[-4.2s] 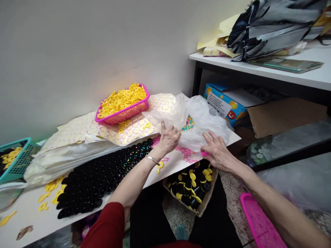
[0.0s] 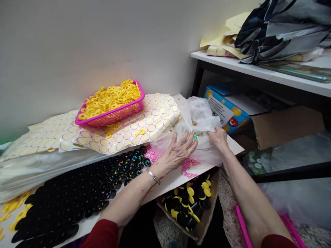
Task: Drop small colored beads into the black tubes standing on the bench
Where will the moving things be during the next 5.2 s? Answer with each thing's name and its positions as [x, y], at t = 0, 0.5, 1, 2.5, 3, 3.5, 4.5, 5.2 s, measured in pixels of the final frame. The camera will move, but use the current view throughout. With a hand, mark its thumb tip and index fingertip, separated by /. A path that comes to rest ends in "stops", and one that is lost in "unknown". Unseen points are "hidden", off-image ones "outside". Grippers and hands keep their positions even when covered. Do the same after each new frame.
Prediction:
translucent plastic bag of colored beads: [198, 132] [195, 128] [195, 130] [198, 131] [194, 133] [193, 132] [192, 136] [192, 136]
left hand: [185, 148]/[194, 141] [176, 150]/[179, 151] [177, 147]/[179, 147] [177, 149]/[177, 145] [171, 161]/[164, 149] [167, 167]/[164, 153] [144, 187]/[146, 187] [135, 202]/[139, 202]
right hand: [205, 131]/[209, 130] [210, 122]/[213, 118] [210, 121]/[207, 123] [187, 154]/[186, 151] [176, 159]/[177, 155] unknown

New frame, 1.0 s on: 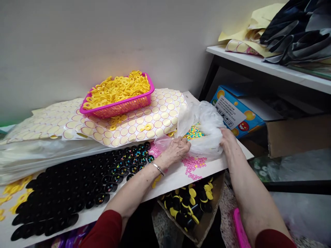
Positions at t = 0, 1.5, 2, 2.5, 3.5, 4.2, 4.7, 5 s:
translucent plastic bag of colored beads: [201, 131] [204, 133] [200, 134] [200, 132] [198, 138] stops
small pink scoop: hidden hidden hidden hidden [192, 140] [188, 136] [166, 158] [129, 186]
left hand: [184, 146]/[185, 147] [183, 149]/[184, 145] [176, 161]/[169, 147] [171, 166]/[169, 151] [146, 185]/[148, 184] [137, 199]/[141, 199] [95, 223]/[99, 221] [91, 220]/[90, 212]
right hand: [221, 123]/[217, 125] [196, 155]/[195, 152] [182, 159]/[183, 155] unknown

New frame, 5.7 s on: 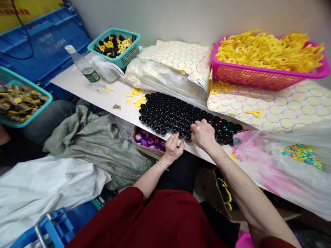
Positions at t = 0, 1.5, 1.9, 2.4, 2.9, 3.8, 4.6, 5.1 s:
small pink scoop: [192, 129] outside [243, 136] [199, 127] [200, 126] hidden hidden [300, 133]
right hand: [194, 131]/[192, 132] [322, 146]/outside [241, 139]/[246, 134] [198, 127]/[196, 126] [202, 128]/[199, 129] unknown

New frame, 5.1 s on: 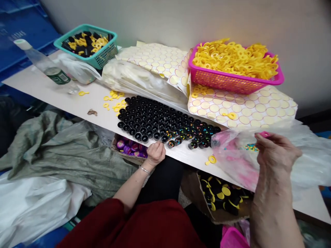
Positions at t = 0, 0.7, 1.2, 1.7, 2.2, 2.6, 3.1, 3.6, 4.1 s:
small pink scoop: [264, 135] [201, 121] [273, 151] [259, 143] [243, 133] [199, 120] [209, 118] [236, 131] [267, 146]
right hand: [255, 132]/[263, 134] [203, 123]/[200, 123] [269, 150]/[268, 149] unknown

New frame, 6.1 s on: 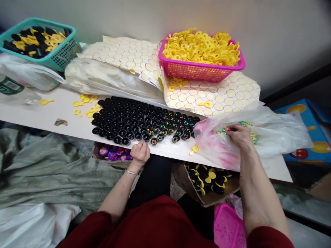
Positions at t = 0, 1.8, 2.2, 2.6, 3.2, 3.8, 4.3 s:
small pink scoop: [227, 130] [238, 134] [226, 127] [239, 129] [164, 122] [169, 117] [228, 131]
right hand: [226, 129]/[227, 129] [238, 134]/[236, 135] [224, 129]/[225, 127] [233, 126]/[241, 129] [163, 123]/[163, 122] [168, 120]/[167, 120] [230, 131]/[229, 132]

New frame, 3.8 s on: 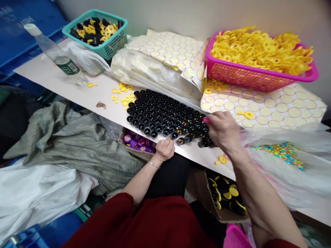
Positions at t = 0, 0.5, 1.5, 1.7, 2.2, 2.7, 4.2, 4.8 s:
small pink scoop: [206, 120] [266, 149] [261, 137] [202, 126] [183, 123] [284, 155] [177, 128] [255, 138]
right hand: [206, 122]/[204, 123] [270, 150]/[268, 151] [255, 141]/[263, 135] [199, 129]/[202, 125] [187, 126]/[184, 128] [275, 151]/[280, 153] [179, 129]/[177, 132] [247, 141]/[256, 137]

